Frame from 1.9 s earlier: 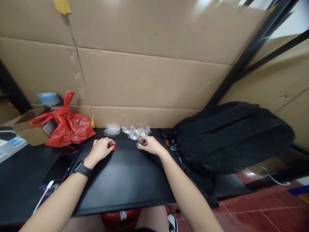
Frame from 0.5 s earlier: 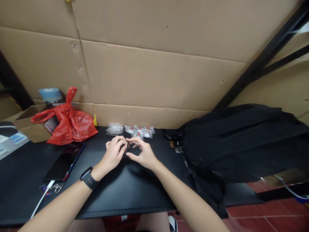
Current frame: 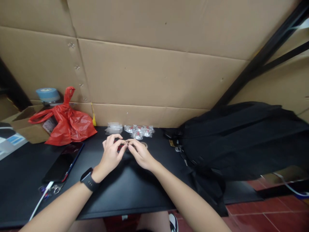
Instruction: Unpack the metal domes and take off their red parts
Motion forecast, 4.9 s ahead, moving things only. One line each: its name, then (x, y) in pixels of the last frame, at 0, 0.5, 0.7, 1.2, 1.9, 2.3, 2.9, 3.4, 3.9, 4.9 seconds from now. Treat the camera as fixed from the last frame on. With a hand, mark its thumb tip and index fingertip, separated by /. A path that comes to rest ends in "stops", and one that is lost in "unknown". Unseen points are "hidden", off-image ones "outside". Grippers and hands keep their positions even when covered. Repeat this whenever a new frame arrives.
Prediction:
shiny metal dome: (128, 144) (134, 153) (129, 156) stops
shiny metal dome: hidden hidden (140, 148) (143, 145) (139, 146) (135, 145) (128, 145) (125, 146) (126, 148) (128, 148)
small red plastic part: (127, 145) (128, 152) (129, 154) (129, 154) (129, 154) (129, 154) hidden hidden hidden hidden
small red plastic part: hidden hidden hidden hidden (118, 149) (123, 145) (125, 145) (124, 146) (125, 148) hidden
left hand: (125, 145)/(126, 146) (113, 143)/(117, 143) (117, 146)/(118, 146) (118, 145)/(117, 147) (118, 145)/(118, 147) (124, 144)/(120, 145) (125, 146)/(127, 147) (125, 146)/(126, 148) (123, 148)/(125, 149) (126, 149)/(128, 151)
right hand: (130, 146)/(128, 149) (135, 149)/(135, 152) (135, 150)/(136, 152) (141, 149)/(140, 146) (135, 150)/(134, 145) (130, 151)/(129, 144) (127, 152)/(127, 142) (125, 155)/(127, 145) (123, 154)/(128, 147) (129, 150)/(129, 152)

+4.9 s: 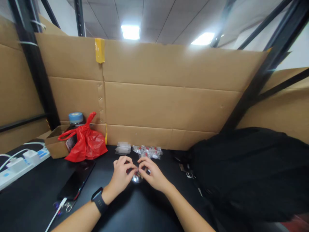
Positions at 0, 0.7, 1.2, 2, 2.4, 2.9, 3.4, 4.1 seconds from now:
shiny metal dome: (137, 178) (137, 178) (137, 178) (137, 168) (138, 168) (138, 164) (154, 156) (154, 158)
shiny metal dome: (138, 168) (138, 167) (137, 167) (133, 164) (136, 167) (137, 164) (152, 155) (152, 157)
small red plastic part: hidden (135, 167) (135, 168) (130, 162) (134, 164) (135, 165) (148, 156) (151, 156)
clear plastic packet: hidden hidden hidden hidden hidden hidden (124, 149) (147, 177)
left hand: (135, 169)/(137, 171) (139, 174)/(138, 163) (137, 170)/(138, 168) (131, 163)/(131, 166) (135, 165)/(135, 167) (134, 164)/(135, 165) (124, 157)/(124, 152) (145, 193)/(148, 190)
right hand: (139, 170)/(139, 172) (139, 167)/(140, 170) (140, 166)/(139, 169) (139, 167)/(138, 169) (138, 165)/(139, 165) (136, 171)/(136, 160) (147, 159)/(149, 152) (150, 162)/(148, 154)

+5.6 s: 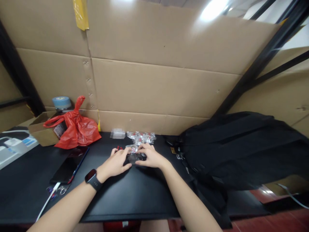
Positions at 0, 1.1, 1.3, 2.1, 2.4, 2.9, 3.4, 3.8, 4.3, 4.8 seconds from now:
clear plastic packet: (134, 153) (131, 152) (131, 150) (154, 139) (152, 138) (152, 138) (152, 138) hidden hidden hidden
shiny metal dome: (145, 152) (145, 152) (145, 152) (145, 152) (146, 151) (144, 149) (140, 151) (139, 149) (133, 150) (130, 151)
small red plastic part: hidden hidden hidden hidden (122, 150) (125, 148) (126, 150) stops
left hand: (131, 165)/(134, 152) (129, 156)/(129, 152) (125, 151)/(127, 152) (117, 146)/(119, 146) (121, 150)/(124, 150) (124, 148)/(123, 150) (125, 152)/(125, 147) (129, 153)/(128, 150) (129, 152)/(126, 144) (129, 152)/(127, 147)
right hand: (138, 162)/(135, 155) (135, 157)/(131, 152) (134, 153)/(132, 148) (154, 143)/(154, 138) (144, 156)/(143, 150) (141, 153)/(140, 149) (135, 156)/(135, 150) (135, 154)/(135, 148) (131, 158)/(132, 148) (129, 159)/(132, 151)

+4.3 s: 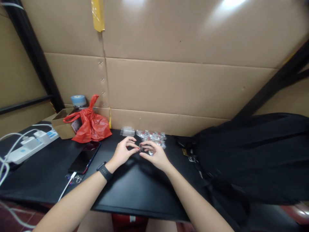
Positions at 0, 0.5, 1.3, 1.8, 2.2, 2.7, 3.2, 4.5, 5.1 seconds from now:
shiny metal dome: (142, 148) (140, 149) (140, 148) (141, 150) (143, 156) (147, 163) stops
shiny metal dome: hidden hidden hidden hidden (152, 153) (154, 151) (146, 145) (141, 146) (141, 148)
small red plastic part: (139, 150) (138, 148) (138, 149) (142, 153) (145, 157) (149, 162) stops
small red plastic part: hidden hidden hidden hidden (133, 153) (137, 149) (140, 148) stops
left hand: (139, 150)/(136, 142) (139, 149)/(137, 145) (138, 150)/(136, 147) (138, 155)/(143, 146) (135, 156)/(138, 148) (136, 149)/(135, 151) (138, 147)/(138, 148) (137, 147)/(138, 147) (137, 146)/(138, 146)
right hand: (140, 155)/(141, 146) (139, 156)/(141, 149) (140, 152)/(142, 152) (144, 150)/(144, 152) (145, 154)/(146, 156) (154, 155)/(151, 151) (145, 151)/(145, 143) (140, 150)/(143, 145) (141, 148)/(141, 152)

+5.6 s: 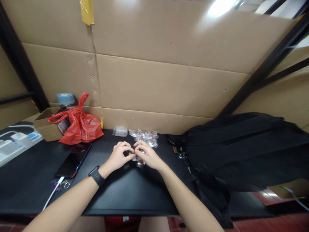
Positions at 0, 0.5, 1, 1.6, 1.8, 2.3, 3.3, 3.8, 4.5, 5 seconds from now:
shiny metal dome: (141, 162) (137, 158) (135, 152) (132, 155) (132, 154) (126, 154) (128, 155) (139, 147) (147, 142) (146, 142)
shiny metal dome: (136, 155) (133, 152) (133, 152) (131, 155) (130, 154) (125, 154) (126, 155) (138, 147) (145, 142) (145, 142)
small red plastic part: (142, 161) (141, 156) (138, 152) hidden hidden hidden (130, 156) hidden hidden hidden
small red plastic part: (134, 153) (131, 151) (132, 151) (128, 154) (128, 153) (123, 154) (123, 154) (134, 145) (142, 141) (142, 141)
clear plastic packet: hidden hidden hidden hidden hidden hidden (120, 132) (121, 132) (132, 142) (128, 138)
left hand: (135, 155)/(135, 154) (131, 151)/(131, 153) (132, 149)/(133, 150) (128, 154)/(129, 156) (127, 154)/(127, 156) (115, 147)/(122, 147) (120, 141)/(121, 137) (119, 139)/(120, 134) (131, 147)/(133, 148) (125, 149)/(129, 143)
right hand: (135, 150)/(135, 155) (139, 158)/(140, 159) (135, 150)/(136, 148) (132, 154)/(134, 149) (131, 152)/(131, 151) (127, 154)/(124, 154) (125, 159)/(122, 150) (136, 149)/(133, 140) (144, 147)/(140, 137) (144, 147)/(140, 138)

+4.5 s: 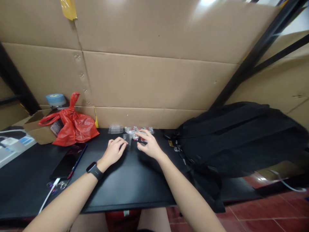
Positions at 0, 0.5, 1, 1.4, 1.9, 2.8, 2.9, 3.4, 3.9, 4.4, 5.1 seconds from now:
shiny metal dome: (141, 139) (141, 139) (140, 139) (139, 140) (144, 140) (136, 151) (135, 151) (130, 144) (128, 142) (127, 146) hidden
shiny metal dome: (140, 139) (139, 139) (139, 139) (138, 140) (142, 140) (135, 151) (134, 151) (129, 144) (127, 142) (126, 146) hidden
small red plastic part: hidden hidden (143, 141) (144, 141) (146, 141) (138, 150) (137, 149) hidden hidden hidden hidden
clear plastic packet: (127, 139) (123, 136) (124, 134) (124, 133) (128, 137) (128, 144) (128, 144) (128, 146) stops
left hand: (126, 144)/(128, 146) (121, 146)/(125, 141) (126, 145)/(128, 136) (125, 144)/(125, 135) (128, 149)/(131, 144) (123, 158)/(130, 155) (123, 158)/(130, 156) (123, 159)/(130, 158) (123, 157)/(127, 145) (122, 147)/(123, 137) (120, 147)/(121, 149)
right hand: (139, 143)/(135, 134) (138, 144)/(134, 135) (138, 144)/(134, 136) (137, 145)/(133, 138) (140, 142)/(136, 134) (133, 155)/(134, 152) (133, 155)/(133, 151) (132, 145)/(132, 142) (136, 152)/(131, 148) (133, 145)/(132, 147) (130, 147)/(129, 139)

